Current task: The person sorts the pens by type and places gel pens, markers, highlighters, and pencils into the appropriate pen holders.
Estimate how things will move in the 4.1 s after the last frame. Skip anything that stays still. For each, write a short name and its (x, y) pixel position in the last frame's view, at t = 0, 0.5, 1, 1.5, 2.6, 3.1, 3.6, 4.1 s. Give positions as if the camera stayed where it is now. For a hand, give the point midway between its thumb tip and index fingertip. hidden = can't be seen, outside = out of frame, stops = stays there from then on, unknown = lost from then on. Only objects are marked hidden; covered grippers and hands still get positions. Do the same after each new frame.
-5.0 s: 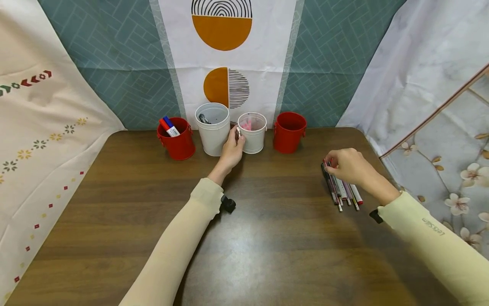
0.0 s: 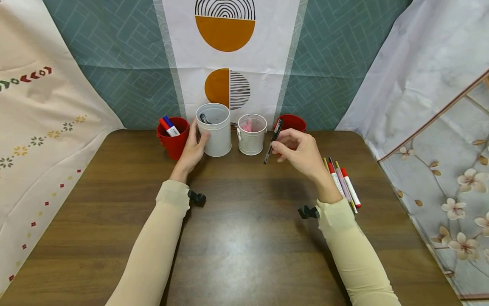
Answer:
black gel pen: (273, 141) (256, 122) (234, 89) (221, 100) (212, 118) hidden hidden hidden
right hand: (272, 144) (254, 125) (231, 91) (219, 102) (290, 113) (329, 148) (330, 165) (325, 173)

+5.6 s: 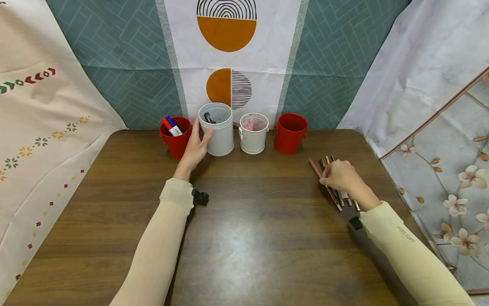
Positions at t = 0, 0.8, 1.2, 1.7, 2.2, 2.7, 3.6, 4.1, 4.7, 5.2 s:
red pencil: (325, 184) (328, 137) (330, 130) (332, 127) (332, 127) (331, 126) (322, 126) (319, 103) (307, 96) (300, 109)
left hand: (204, 120) (199, 105) (215, 104) (266, 124) (278, 130) stops
right hand: (320, 181) (326, 137) (327, 133) (329, 129) (329, 129) (328, 129) (319, 128) (317, 105) (304, 96) (299, 107)

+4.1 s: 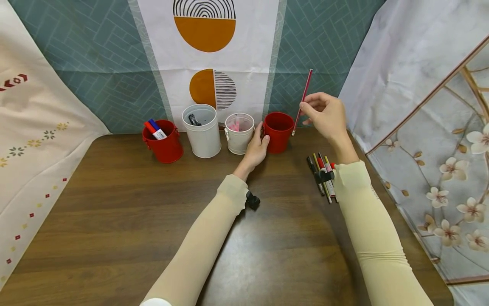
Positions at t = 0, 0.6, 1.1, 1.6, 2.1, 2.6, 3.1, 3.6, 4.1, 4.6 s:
red pencil: (302, 102) (290, 95) (285, 108) (271, 114) stops
right hand: (300, 104) (288, 95) (283, 106) (302, 111) (326, 141) (321, 150) (314, 160) (311, 165) (310, 170) (309, 169)

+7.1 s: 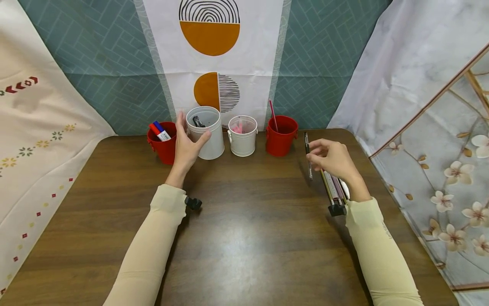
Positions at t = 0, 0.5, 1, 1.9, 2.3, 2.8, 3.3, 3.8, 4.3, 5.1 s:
black gel pen: (309, 155) (305, 146) (279, 126) (228, 87) (214, 93) (205, 108) hidden hidden hidden hidden
right hand: (305, 152) (303, 143) (278, 124) (227, 84) (211, 90) (203, 110) (219, 106) (294, 110) (327, 146) (318, 169)

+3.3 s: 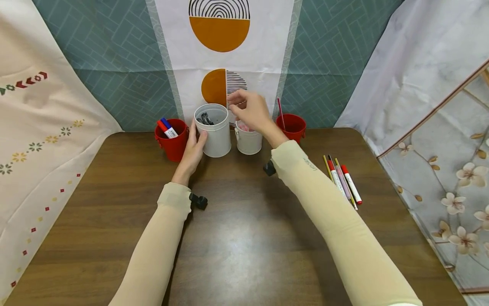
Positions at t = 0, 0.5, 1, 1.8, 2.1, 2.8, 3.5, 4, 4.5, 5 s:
yellow pencil: (328, 168) (328, 168) (328, 168) (328, 168) (338, 184) (329, 184) (329, 182) (330, 169) (328, 149) (333, 143)
right hand: (228, 103) (305, 108) (336, 144) (325, 167) (325, 170) (321, 174) (320, 171) (323, 158) (319, 141) (320, 136)

